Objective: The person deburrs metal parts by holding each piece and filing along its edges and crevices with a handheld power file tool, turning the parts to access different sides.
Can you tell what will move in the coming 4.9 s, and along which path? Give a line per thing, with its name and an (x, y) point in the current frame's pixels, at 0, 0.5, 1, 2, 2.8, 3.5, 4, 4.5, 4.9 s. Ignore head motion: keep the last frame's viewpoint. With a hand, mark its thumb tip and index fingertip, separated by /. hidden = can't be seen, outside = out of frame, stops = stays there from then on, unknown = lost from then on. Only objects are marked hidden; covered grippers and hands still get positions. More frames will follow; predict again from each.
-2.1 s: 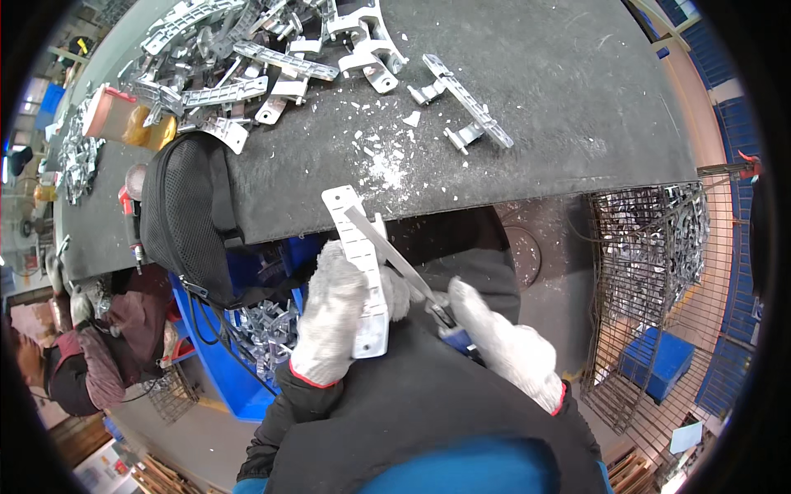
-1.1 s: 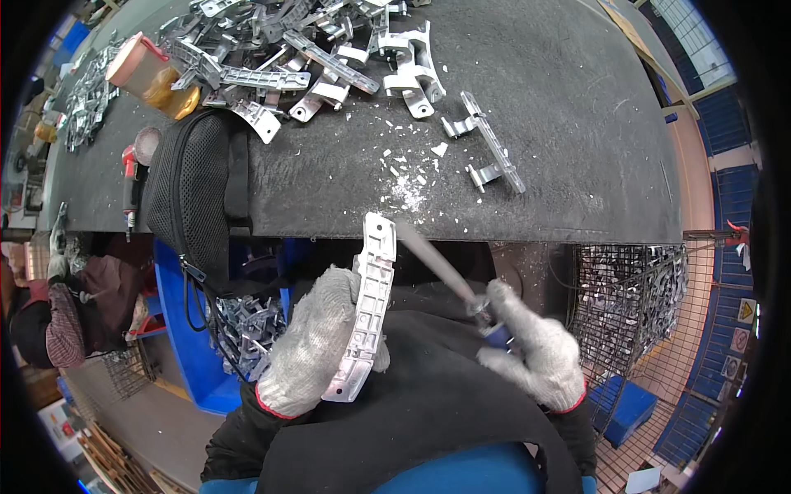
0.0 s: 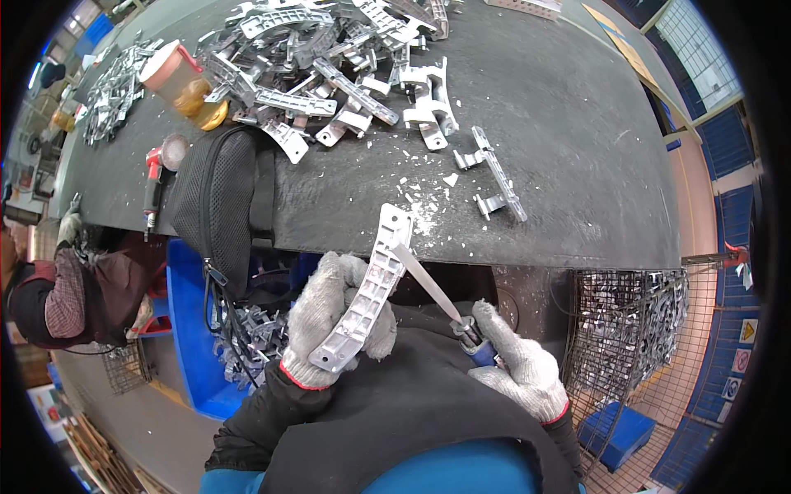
blue-handled power file: (475, 343) (485, 350) (457, 358) (442, 379) (427, 348) (477, 343) (494, 368) (500, 363) (576, 232)
curved metal hinge bracket: (372, 293) (355, 342) (371, 294) (397, 329) (336, 252) (374, 265) (410, 331) (404, 333) (382, 266)
left hand: (317, 253)/(382, 285) (340, 290)/(371, 334) (313, 248)/(370, 288) (403, 356)/(396, 330) (333, 253)/(336, 249) (354, 230)/(379, 249) (401, 328)/(414, 308) (406, 336)/(410, 320) (361, 323)/(365, 286)
right hand: (467, 380)/(479, 306) (495, 377)/(477, 321) (459, 383)/(453, 322) (441, 397)/(429, 360) (431, 374)/(432, 305) (476, 374)/(475, 304) (497, 395)/(489, 338) (501, 384)/(494, 325) (571, 256)/(587, 217)

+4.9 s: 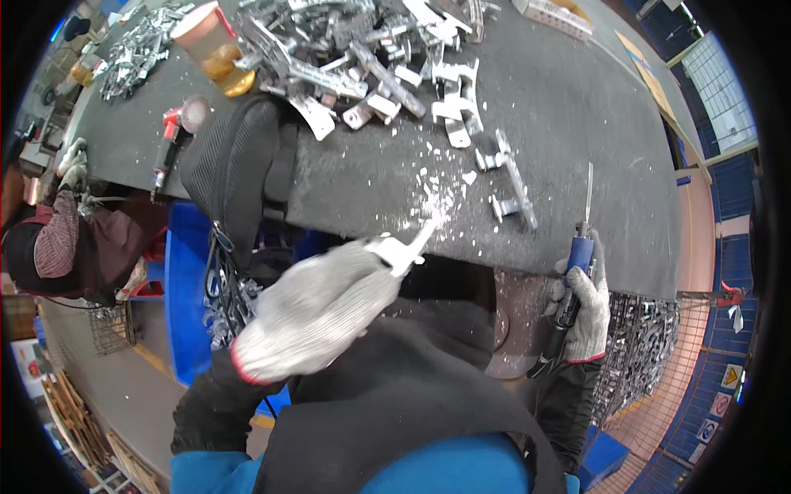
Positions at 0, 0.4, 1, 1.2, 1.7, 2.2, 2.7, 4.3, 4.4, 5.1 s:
blue-handled power file: (581, 248) (580, 232) (563, 233) (566, 236) (563, 236) (566, 236) (571, 236) (452, 333) (449, 335) (472, 334)
curved metal hinge bracket: (395, 254) (170, 335) hidden hidden hidden hidden hidden hidden hidden hidden
curved metal hinge bracket: (514, 182) (514, 182) (514, 182) (502, 199) (487, 184) (492, 196) (476, 197) (397, 231) stops
left hand: (367, 309)/(375, 273) (146, 328)/(135, 318) (491, 224)/(487, 202) (484, 223)/(482, 206) (483, 174)/(487, 161) (454, 182)/(486, 173) (467, 202)/(457, 182) (399, 255)/(404, 274) (399, 257)/(404, 274) (402, 252)/(408, 270)
right hand: (574, 271)/(592, 236) (574, 253)/(589, 229) (550, 254)/(576, 227) (554, 256)/(579, 229) (551, 257)/(576, 229) (554, 261)/(576, 233) (559, 261)/(583, 231) (447, 357)/(460, 304) (445, 358)/(458, 305) (466, 360)/(485, 312)

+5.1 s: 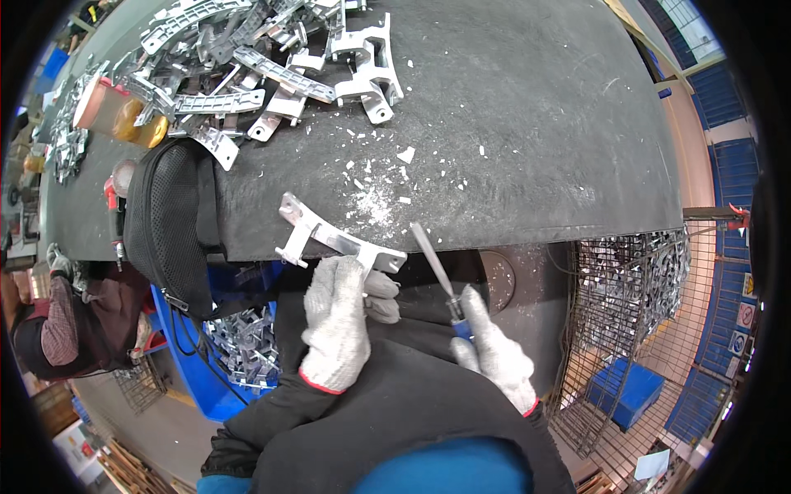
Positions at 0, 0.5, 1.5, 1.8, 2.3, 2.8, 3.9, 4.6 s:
blue-handled power file: (459, 321) (469, 318) (459, 286) (460, 292) (459, 292) (472, 288) (489, 271) (451, 307)
curved metal hinge bracket: (337, 240) (301, 249) (312, 223) (313, 223) (314, 222) (346, 231) (346, 223) (322, 236)
left hand: (349, 260)/(367, 273) (295, 258)/(275, 266) (289, 222)/(283, 211) (289, 219)/(283, 210) (294, 217)/(286, 207) (304, 241)/(322, 189) (318, 216)/(329, 186) (309, 247)/(302, 213)
right hand: (458, 350)/(468, 295) (473, 344)/(474, 284) (470, 310)/(451, 250) (481, 320)/(457, 257) (479, 319)/(456, 262) (479, 309)/(460, 257) (490, 295)/(482, 240) (459, 324)/(441, 279)

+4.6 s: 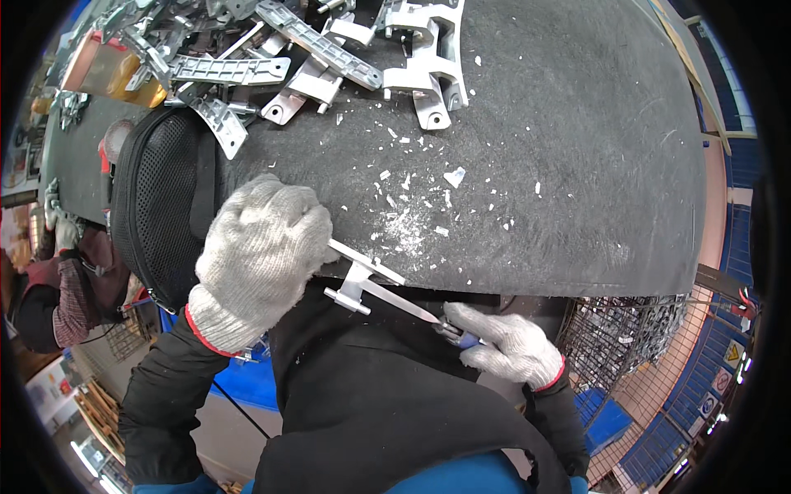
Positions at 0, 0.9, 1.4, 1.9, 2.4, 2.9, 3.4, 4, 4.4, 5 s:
blue-handled power file: (461, 338) (471, 329) (443, 357) (439, 368) (437, 387) (447, 358) (440, 358) (436, 356) (461, 358) (462, 363)
curved metal hinge bracket: (337, 248) (333, 254) (324, 273) (330, 274) (330, 258) (319, 274) (322, 285) (325, 285) (328, 272) (328, 276)
left hand: (321, 257)/(318, 219) (310, 258)/(325, 217) (301, 267)/(314, 237) (303, 265)/(319, 240) (310, 272)/(312, 225) (299, 304)/(300, 273) (308, 313)/(306, 277) (311, 311)/(309, 278) stops
right hand: (466, 359)/(456, 304) (473, 353)/(457, 294) (445, 381)/(434, 332) (451, 380)/(416, 347) (463, 398)/(421, 362) (459, 375)/(441, 327) (449, 371)/(422, 338) (443, 365)/(414, 340) (455, 362)/(440, 327) (458, 383)/(460, 327)

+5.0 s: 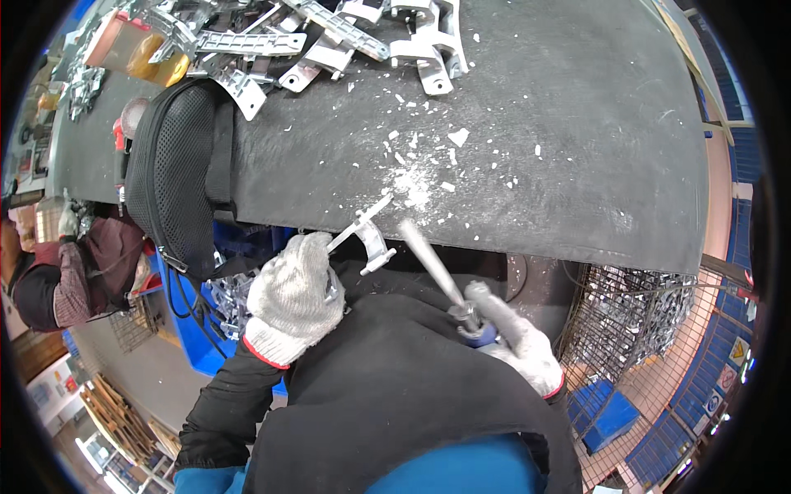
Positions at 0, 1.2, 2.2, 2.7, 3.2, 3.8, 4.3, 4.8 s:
blue-handled power file: (473, 329) (430, 340) (502, 288) (499, 287) (540, 251) (560, 298) (521, 331) (514, 329)
curved metal hinge bracket: (340, 240) (351, 236) (434, 199) (450, 177) (416, 162) (467, 167) (448, 207) (452, 206)
left hand: (321, 271)/(326, 239) (341, 282)/(338, 238) (415, 198)/(461, 139) (446, 187)/(480, 135) (484, 133)/(515, 124) (448, 183)/(486, 124) (411, 236)/(443, 133) (411, 233)/(451, 140)
right hand: (469, 348)/(470, 293) (444, 355)/(413, 330) (503, 315)/(503, 241) (508, 313)/(502, 252) (536, 284)/(515, 233) (551, 320)/(583, 247) (524, 367)/(532, 277) (511, 366)/(524, 279)

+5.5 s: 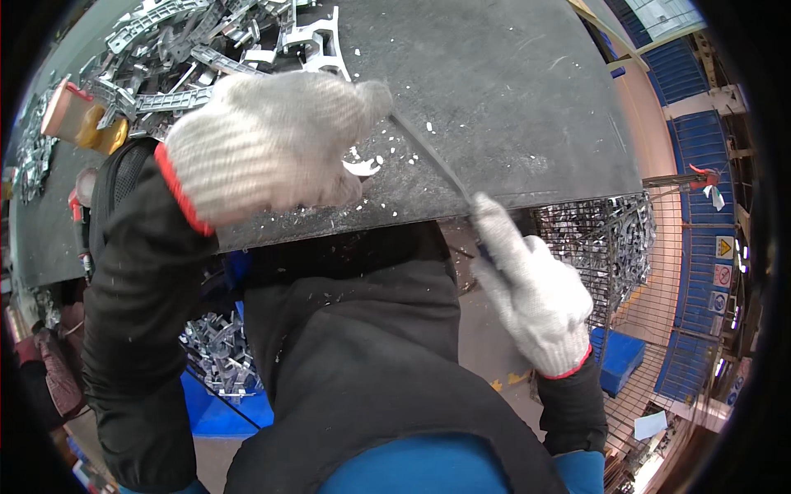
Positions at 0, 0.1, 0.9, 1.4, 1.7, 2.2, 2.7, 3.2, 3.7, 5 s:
blue-handled power file: (486, 251) (489, 253) (401, 344) (398, 350) (402, 356) (437, 289) (406, 320) (404, 312) (402, 307) (399, 293)
curved metal hinge bracket: (358, 167) (336, 199) (273, 226) (273, 231) (260, 228) (278, 197) (280, 216) (282, 213) (287, 213) (301, 217)
left hand: (338, 179)/(363, 96) (329, 229)/(352, 127) (289, 289)/(263, 228) (292, 295)/(264, 232) (287, 280)/(248, 218) (277, 172)/(251, 144) (275, 185)/(256, 163) (277, 179)/(257, 159) (278, 176)/(262, 158) (282, 171)/(275, 144)
right hand: (485, 273)/(470, 208) (486, 274)/(493, 196) (419, 366)/(374, 305) (418, 367)/(373, 323) (422, 374)/(381, 328) (438, 319)/(441, 252) (420, 343)/(403, 285) (414, 332)/(398, 277) (418, 327)/(398, 272) (412, 303)/(391, 269)

